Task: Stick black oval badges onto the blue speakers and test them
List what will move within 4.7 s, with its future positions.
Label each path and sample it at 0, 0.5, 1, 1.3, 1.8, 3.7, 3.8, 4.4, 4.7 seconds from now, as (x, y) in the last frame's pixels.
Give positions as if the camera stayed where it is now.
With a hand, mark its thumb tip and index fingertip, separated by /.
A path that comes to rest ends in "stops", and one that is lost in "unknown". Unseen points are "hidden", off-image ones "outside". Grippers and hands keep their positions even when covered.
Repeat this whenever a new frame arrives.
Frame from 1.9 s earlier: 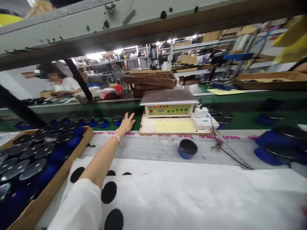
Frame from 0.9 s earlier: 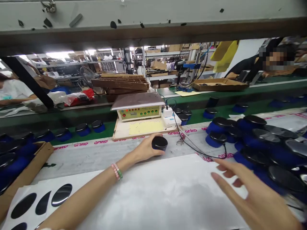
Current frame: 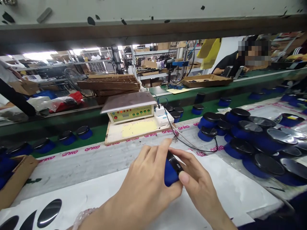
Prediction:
blue speaker with black top: (172, 169) (174, 175) (169, 172) (162, 161) (133, 144) (120, 145) stops
blue speaker with black top: (197, 109) (197, 109) (197, 109) (197, 109) (197, 109) (209, 103) (214, 109) (194, 136) (183, 142)
black charging cable: (188, 146) (188, 146) (188, 146) (188, 146) (180, 137) hidden (210, 135) (191, 127) (183, 128)
left hand: (166, 174)/(172, 141) (163, 176)/(179, 143) (159, 178)/(175, 145) (159, 166)/(173, 143) (140, 147)/(133, 129) (211, 109)/(204, 101) (214, 114)/(205, 104) (199, 148)/(183, 135) (196, 164)/(177, 136)
right hand: (178, 170)/(171, 151) (179, 181)/(173, 156) (173, 179)/(165, 158) (172, 170)/(166, 150) (193, 150)/(187, 141) unknown

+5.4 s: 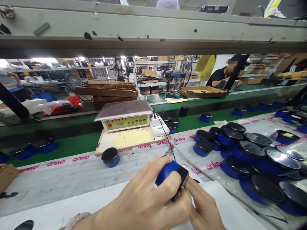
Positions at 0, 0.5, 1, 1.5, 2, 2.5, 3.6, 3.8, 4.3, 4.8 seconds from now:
blue speaker with black top: (172, 180) (156, 175) (131, 156) stops
blue speaker with black top: hidden hidden (179, 121) (197, 145) (177, 156) (177, 164) (183, 178) (171, 175) (137, 156) (137, 156)
blue speaker with black top: hidden hidden hidden (175, 122) (175, 122) (175, 122) (175, 122) (175, 122) (175, 122) (185, 130)
black charging cable: (170, 146) (173, 150) (185, 156) (174, 131) (177, 143) (175, 145) (169, 143) (175, 146) (178, 145) (188, 154)
left hand: (177, 191)/(185, 194) (152, 177)/(158, 157) (180, 128)/(177, 122) (198, 165)/(189, 139) (176, 172)/(175, 143) (176, 177)/(170, 144) (180, 197)/(190, 182) (166, 180)/(169, 156) (162, 140)/(160, 128) (192, 133)/(187, 123)
right hand: (180, 191)/(171, 179) (183, 185)/(174, 181) (190, 183)/(190, 188) (208, 168)/(206, 181) (191, 179)/(192, 190) (193, 185)/(192, 193) (188, 192)/(183, 196) (189, 183)/(181, 182) (192, 175)/(186, 170) (207, 167)/(199, 165)

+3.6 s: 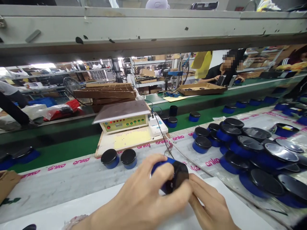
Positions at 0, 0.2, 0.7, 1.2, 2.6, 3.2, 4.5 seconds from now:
blue speaker with black top: (170, 176) (165, 174) (123, 160) stops
blue speaker with black top: (172, 121) (172, 121) (172, 121) (183, 128) (180, 178) (150, 148) (147, 150)
blue speaker with black top: hidden hidden hidden hidden (166, 118) (166, 118) (190, 158)
black charging cable: (166, 142) (172, 145) (176, 143) (186, 152) (166, 140) (182, 146) (173, 133)
left hand: (176, 194)/(185, 179) (164, 179)/(166, 155) (160, 139)/(158, 127) (189, 131)/(185, 121) (173, 189)/(187, 185) (153, 155)/(155, 142) (202, 186)/(186, 147)
right hand: (185, 189)/(180, 194) (186, 181)/(179, 180) (189, 173)/(184, 168) (204, 164)/(196, 162) (192, 182)/(182, 181) (213, 177)/(208, 172) (211, 181)/(206, 181)

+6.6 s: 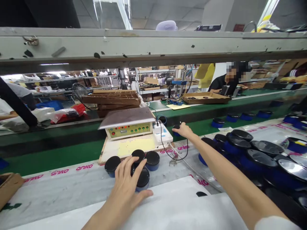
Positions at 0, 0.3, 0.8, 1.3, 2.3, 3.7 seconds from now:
blue speaker with black top: (177, 142) (169, 147) (143, 187) (145, 185) (160, 192) (165, 177)
black charging cable: (184, 161) (189, 165) (170, 157) (174, 157) (165, 149) (168, 150)
left hand: (144, 183)/(145, 161) (142, 147)/(161, 151) (142, 162)/(157, 162) (165, 199)/(151, 156) (182, 224)/(164, 184) (187, 202)/(172, 165)

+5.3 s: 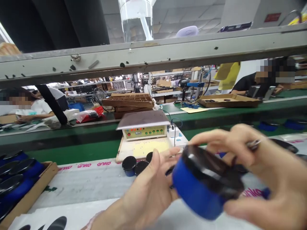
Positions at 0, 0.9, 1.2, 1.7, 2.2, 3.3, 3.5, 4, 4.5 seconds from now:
blue speaker with black top: (206, 181) (172, 180) (170, 184) (163, 181) (178, 193) (132, 188) (133, 185) (128, 186) (128, 186)
blue speaker with black top: (217, 136) (217, 136) (217, 136) (217, 136) (217, 136) (217, 136) (213, 132) (171, 189) (155, 185)
black charging cable: (175, 137) (191, 166) (191, 162) (192, 163) (181, 157) (199, 157) (202, 157) (196, 177) (188, 157)
left hand: (160, 149)/(184, 154) (158, 163)/(173, 164) (153, 161)/(170, 158) (177, 198)/(153, 154) (185, 209)/(206, 216) (132, 190)/(137, 175) (135, 188)/(136, 171) (161, 160)/(172, 156) (145, 165)/(158, 161)
right hand: (209, 194)/(237, 164) (206, 203)/(213, 219) (192, 202)/(202, 224) (193, 193)/(207, 222) (193, 200)/(188, 208) (213, 117)/(216, 118) (203, 125)/(206, 124) (186, 153)/(195, 173) (181, 187)/(189, 207)

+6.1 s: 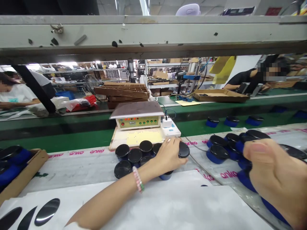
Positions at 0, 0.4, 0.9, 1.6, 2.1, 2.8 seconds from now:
blue speaker with black top: (123, 152) (122, 153) (113, 150) (100, 157) (84, 164) (84, 164)
blue speaker with black top: (135, 156) (135, 156) (135, 156) (135, 156) (129, 152) (131, 153)
blue speaker with black top: (166, 175) (164, 169) (159, 168) stops
blue speaker with black top: (123, 170) (123, 170) (123, 170) (123, 170) (121, 171) (130, 174)
blue speaker with black top: (182, 151) hidden hidden hidden hidden (172, 158)
black charging cable: hidden (169, 128) (168, 137) (166, 137) (175, 140) (174, 135)
left hand: (188, 162)/(186, 144) (119, 159)/(126, 141) (117, 158)/(113, 139) (104, 163)/(102, 147) (124, 180)/(122, 157) (129, 160)/(132, 145)
right hand: (256, 147)/(251, 156) (157, 154)/(160, 151) (121, 153)/(117, 143) (116, 150)/(121, 145) (128, 158)/(128, 153) (136, 149)/(138, 147)

